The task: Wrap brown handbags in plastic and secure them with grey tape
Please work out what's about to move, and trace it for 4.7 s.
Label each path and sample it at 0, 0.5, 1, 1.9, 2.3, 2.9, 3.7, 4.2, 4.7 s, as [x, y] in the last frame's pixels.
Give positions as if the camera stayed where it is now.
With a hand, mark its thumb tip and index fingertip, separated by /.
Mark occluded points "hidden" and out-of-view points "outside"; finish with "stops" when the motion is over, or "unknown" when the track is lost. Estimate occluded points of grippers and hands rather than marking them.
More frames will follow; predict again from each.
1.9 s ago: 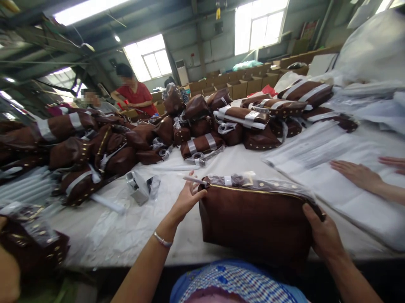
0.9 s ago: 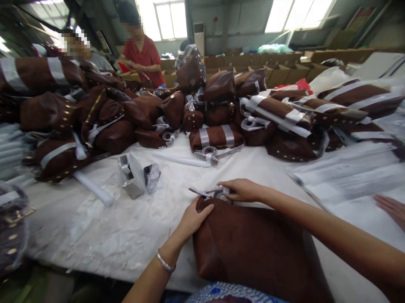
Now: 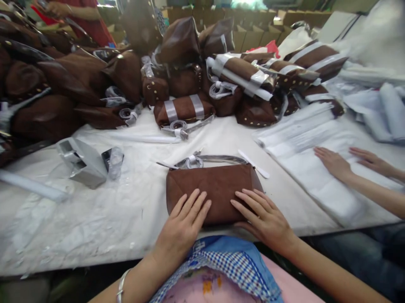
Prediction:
left hand: [203, 220]/[212, 202] [194, 218]/[201, 216] [192, 212]/[198, 212] [212, 236]/[211, 227] [218, 227]/[243, 229] [218, 228]/[235, 223] [216, 225]/[233, 220] [213, 222]/[232, 215] [216, 222]/[231, 215]
right hand: [239, 218]/[232, 201] [243, 215]/[233, 214] [248, 207]/[239, 207] [251, 216]/[241, 214] [255, 222]/[246, 219] [250, 217]/[244, 217] [179, 189]/[180, 184] [166, 191]/[170, 181] [162, 183]/[169, 178]

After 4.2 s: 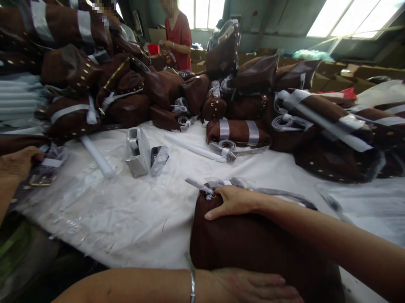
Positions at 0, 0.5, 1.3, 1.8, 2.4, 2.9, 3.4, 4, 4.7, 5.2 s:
brown leather handbag with wrapped strap: [259, 246] [262, 247] [260, 245] [260, 243] [260, 246] [262, 249] [280, 269] outside outside outside
left hand: [262, 302]/outside outside outside/[293, 302] [267, 300]/[293, 298] [267, 299]/[295, 302] [267, 302]/[294, 302] [239, 267]/[252, 256] [220, 234]/[214, 210] [215, 249]/[191, 195] outside/[236, 293]
right hand: [209, 219]/[211, 205] [207, 205]/[210, 200] [208, 209]/[208, 205] [205, 205]/[207, 205] [201, 201]/[213, 206] [209, 205]/[209, 198] [223, 201]/[223, 196] [231, 246]/[228, 232] [222, 260]/[233, 236] outside/[227, 265]

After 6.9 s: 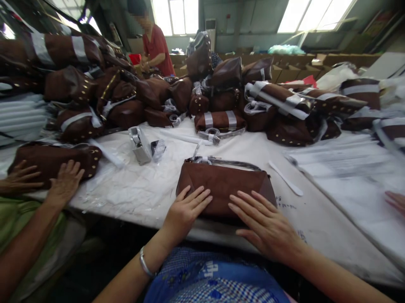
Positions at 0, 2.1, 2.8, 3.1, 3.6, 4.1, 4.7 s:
brown leather handbag with wrapped strap: [225, 190] [220, 185] [232, 182] [232, 182] [232, 182] [230, 178] [231, 192]
left hand: [198, 205]/[213, 198] [200, 218]/[210, 219] [204, 215]/[211, 218] [205, 214]/[212, 218] [204, 211]/[211, 213] [206, 196]/[214, 193] [206, 216]/[218, 214]
right hand: [240, 228]/[231, 208] [229, 222]/[210, 217] [338, 205]/[294, 226] [312, 200]/[285, 214] [260, 207]/[250, 207] [256, 197]/[247, 193] [259, 225]/[244, 219]

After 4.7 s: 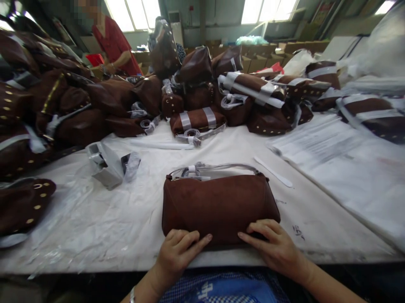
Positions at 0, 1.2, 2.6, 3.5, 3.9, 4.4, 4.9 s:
brown leather handbag with wrapped strap: [219, 208] [219, 206] [209, 200] [209, 203] [213, 207] [211, 214] [214, 213]
left hand: [195, 242]/[209, 236] [225, 244]/[233, 229] [225, 237]/[232, 225] [220, 234]/[231, 221] [220, 240]/[232, 223] [224, 242]/[236, 224] [226, 246]/[235, 226]
right hand: [256, 236]/[239, 233] [212, 190]/[207, 179] [171, 187]/[183, 183] [184, 175]/[187, 177] [256, 245]/[244, 237] [276, 236]/[257, 226] [266, 225]/[262, 222]

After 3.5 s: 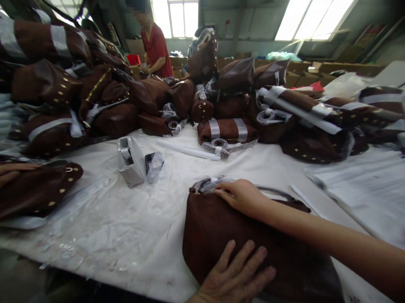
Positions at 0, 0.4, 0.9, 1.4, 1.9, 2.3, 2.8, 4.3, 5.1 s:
brown leather handbag with wrapped strap: [253, 242] [251, 240] [243, 244] [248, 244] [260, 253] [260, 232] [246, 239] [191, 126] hidden
left hand: [252, 280]/[272, 271] [252, 289]/[275, 274] [255, 292]/[280, 278] [260, 302]/[281, 281] [246, 277]/[271, 269] [227, 258]/[263, 248] [245, 266]/[262, 256] [167, 122]/[155, 91] unknown
right hand: [216, 193]/[216, 196] outside outside/[305, 285] [331, 298]/[316, 283] outside/[329, 271] [341, 292]/[306, 256] [338, 293]/[307, 269] [231, 233]/[222, 229] [184, 179]/[183, 180]

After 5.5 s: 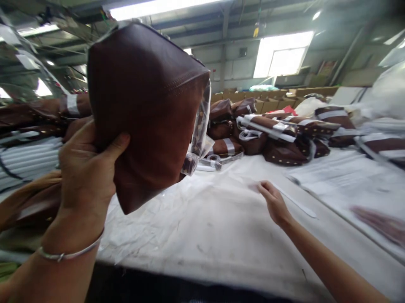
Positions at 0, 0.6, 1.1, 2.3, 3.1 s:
brown leather handbag with wrapped strap: [149, 114] [188, 144] [174, 153] [198, 169] [194, 172]
translucent plastic strip: [240, 187] [227, 209] [208, 201] [242, 243] [230, 242]
left hand: [137, 136]/[124, 118] [171, 155]/[160, 136] [160, 158]/[150, 141] [177, 174]/[167, 156] [179, 172]/[165, 153]
right hand: [253, 187]/[250, 189] [256, 211]/[248, 200] [233, 191]/[225, 189] [259, 201]/[260, 203] [249, 190]/[247, 186]

